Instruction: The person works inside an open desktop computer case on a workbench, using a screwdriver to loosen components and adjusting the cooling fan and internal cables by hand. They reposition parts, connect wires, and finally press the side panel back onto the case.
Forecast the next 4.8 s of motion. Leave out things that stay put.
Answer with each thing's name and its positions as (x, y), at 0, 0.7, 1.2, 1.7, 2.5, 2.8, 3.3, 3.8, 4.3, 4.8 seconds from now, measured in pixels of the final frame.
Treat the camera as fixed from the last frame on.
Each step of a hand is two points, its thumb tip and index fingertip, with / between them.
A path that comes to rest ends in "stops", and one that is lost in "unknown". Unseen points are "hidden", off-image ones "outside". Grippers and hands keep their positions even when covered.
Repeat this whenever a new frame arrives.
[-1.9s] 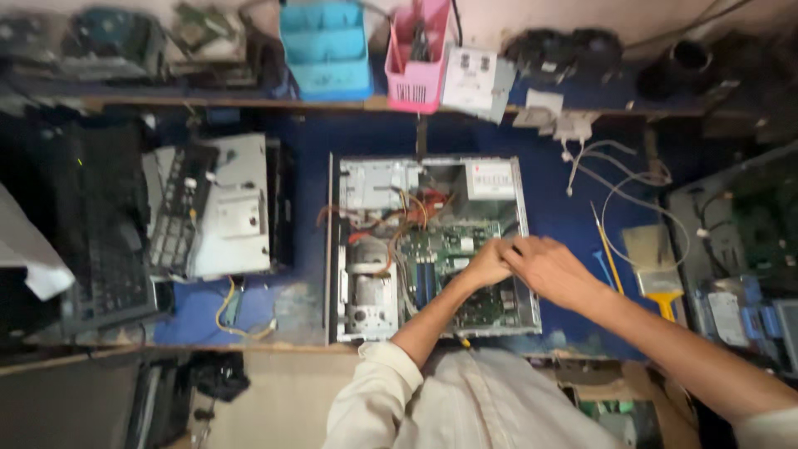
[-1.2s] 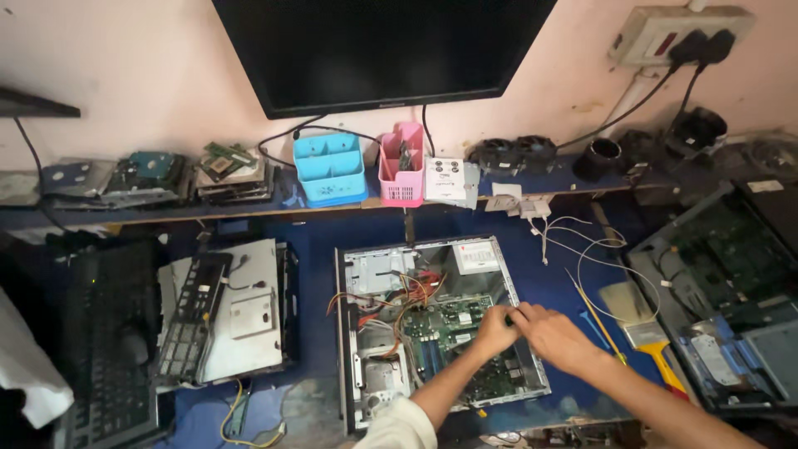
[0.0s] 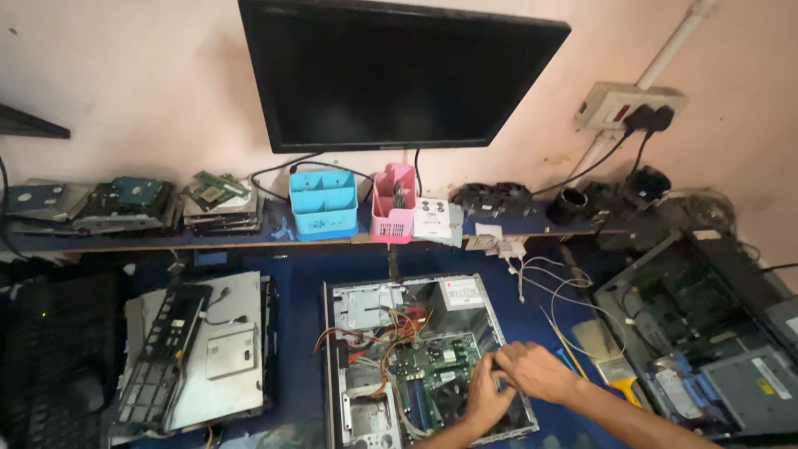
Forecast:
left hand: (520, 379)/(497, 346) (520, 374)/(517, 366) (516, 370)/(513, 365) (508, 366)/(501, 349) (510, 370)/(494, 349) (503, 366)/(496, 364) (517, 375)/(504, 356) (510, 375)/(504, 363) (501, 382)/(493, 374) (508, 390)/(498, 358)
right hand: (498, 377)/(505, 363) (504, 367)/(508, 352) (499, 384)/(500, 368) (494, 368)/(497, 350) (488, 368)/(497, 352) (513, 375)/(495, 362) (490, 367)/(501, 353) (508, 373)/(502, 357) (507, 369)/(491, 354) (508, 375)/(508, 357)

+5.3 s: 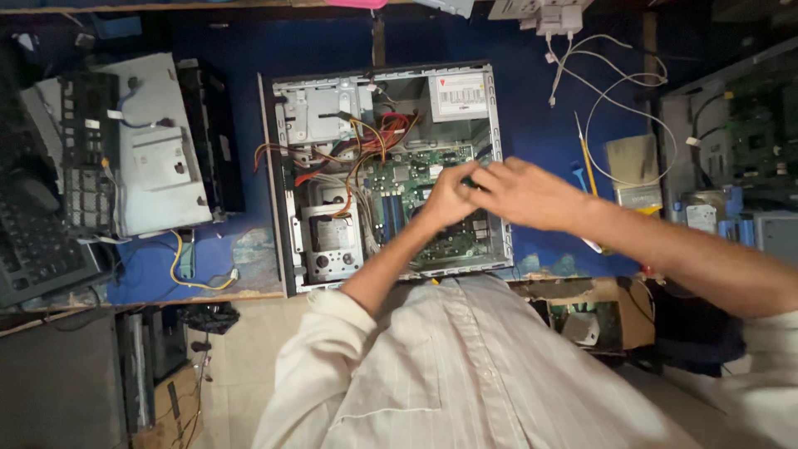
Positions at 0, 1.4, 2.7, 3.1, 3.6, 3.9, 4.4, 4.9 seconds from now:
green-handled screwdriver: (471, 180) (498, 235) (482, 241) (488, 248) (481, 228) (483, 236) (493, 231) (493, 238)
left hand: (488, 194)/(485, 179) (486, 245)/(496, 228) (470, 245)/(485, 228) (496, 262)/(493, 242) (492, 241)/(485, 217) (496, 246)/(488, 225) (500, 248)/(494, 219) (499, 255)/(494, 245)
right hand: (496, 203)/(465, 187) (504, 246)/(506, 227) (486, 251)/(493, 235) (472, 255)/(491, 245) (489, 240)/(494, 222) (471, 245)/(488, 230) (490, 237)/(500, 219) (498, 254)/(484, 231)

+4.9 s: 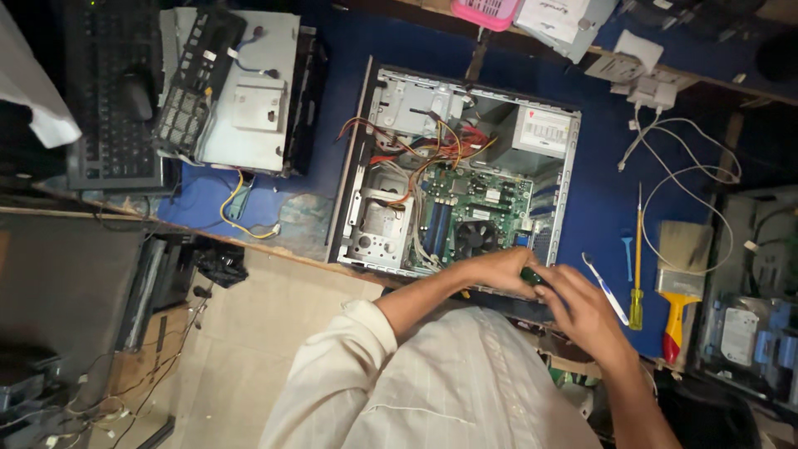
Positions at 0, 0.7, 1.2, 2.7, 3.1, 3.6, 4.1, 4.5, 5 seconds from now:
green-handled screwdriver: (532, 277) (536, 281) (538, 272) (524, 276) (521, 279) (530, 265) (534, 275) (527, 268) (738, 236)
left hand: (530, 296)/(527, 286) (535, 290)/(541, 269) (542, 296)/(543, 283) (528, 296)/(528, 283) (506, 300)/(534, 276) (538, 291)/(535, 282) (541, 306)/(543, 276) (541, 283)/(547, 266) (441, 219)/(440, 196)
right hand: (540, 291)/(533, 265) (522, 276)/(545, 268) (535, 259)/(537, 283) (553, 305)/(535, 266) (539, 300)/(558, 290) (558, 288)/(536, 254) (535, 276)/(555, 267) (549, 288)/(532, 260) (754, 276)/(772, 271)

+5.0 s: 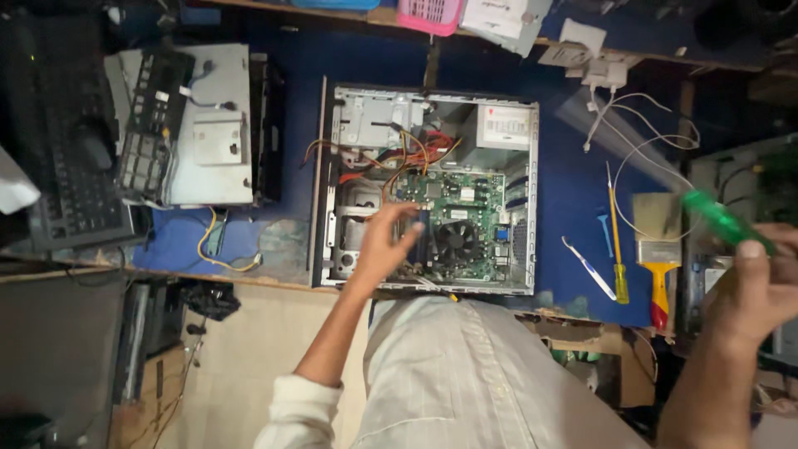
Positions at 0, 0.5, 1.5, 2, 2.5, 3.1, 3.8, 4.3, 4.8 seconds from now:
green-handled screwdriver: (702, 206) (546, 224) hidden hidden hidden hidden hidden hidden hidden
red, yellow and black power cable bundle: (413, 156) (413, 156) (421, 171) (422, 166) (408, 177) stops
grey cables with yellow and white connectors: (421, 279) (421, 279) (421, 279) (421, 279) (421, 282) (409, 264) (355, 273) stops
thin fan wire with white connector: hidden hidden hidden hidden (452, 281) (439, 270) (439, 261) stops
left hand: (420, 227)/(416, 205) (378, 197)/(366, 161) (422, 226)/(429, 205) (422, 208)/(432, 191) (414, 281)/(437, 269) (413, 269)/(434, 241) (372, 271)/(388, 262) (380, 264)/(384, 260) (381, 262)/(386, 258)
right hand: (722, 242)/(738, 235) (531, 226)/(548, 219) (525, 223)/(532, 216) (434, 245)/(447, 229) (456, 290)/(447, 274) (447, 280)/(439, 267) (440, 265)/(440, 262) (449, 284)/(444, 277) (452, 287)/(450, 283)

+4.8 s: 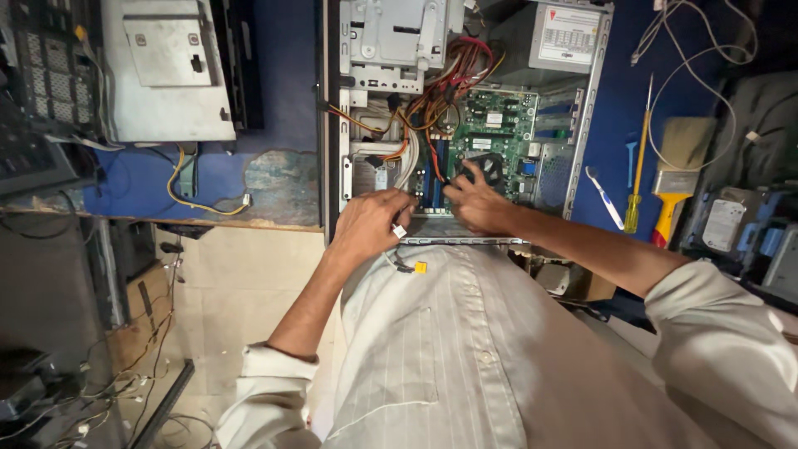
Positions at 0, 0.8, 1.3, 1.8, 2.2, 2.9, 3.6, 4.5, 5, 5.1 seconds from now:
thin fan wire with white connector: (448, 190) (450, 190) (449, 190) (481, 186) (486, 191) (454, 188) (444, 195) (445, 193) (441, 188) (439, 187)
right hand: (466, 220)/(464, 216) (463, 216)/(462, 215) (460, 217)/(464, 216) (489, 192)/(487, 179) (488, 198)/(486, 189) (474, 226)/(470, 215) (460, 222)/(469, 218) (461, 221)/(468, 217) (454, 211)/(458, 207) (452, 209)/(457, 206)

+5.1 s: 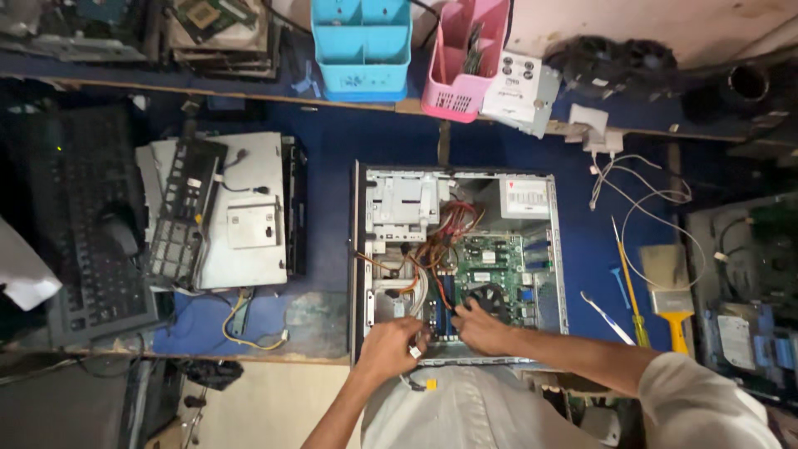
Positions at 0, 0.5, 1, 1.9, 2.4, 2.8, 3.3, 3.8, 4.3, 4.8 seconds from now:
red, yellow and black power cable bundle: (439, 243) (439, 243) (439, 243) (439, 243) (438, 251) (455, 249) (454, 242) (454, 247) (463, 246) (459, 242)
left hand: (423, 340)/(423, 336) (425, 337)/(423, 333) (423, 343)/(425, 339) (432, 342)/(427, 337) (429, 337)/(428, 321) (460, 307)/(459, 273) (443, 289)/(447, 268) (432, 289)/(436, 273) (437, 299)/(436, 269) (413, 317)/(417, 300)
right hand: (469, 342)/(473, 339) (469, 341)/(474, 339) (469, 345)/(474, 343) (477, 307)/(477, 299) (452, 307)/(444, 296) (496, 283)/(481, 276) (478, 281)/(461, 255) (459, 279)/(450, 275) (460, 307)/(467, 302) (430, 288)/(443, 294)

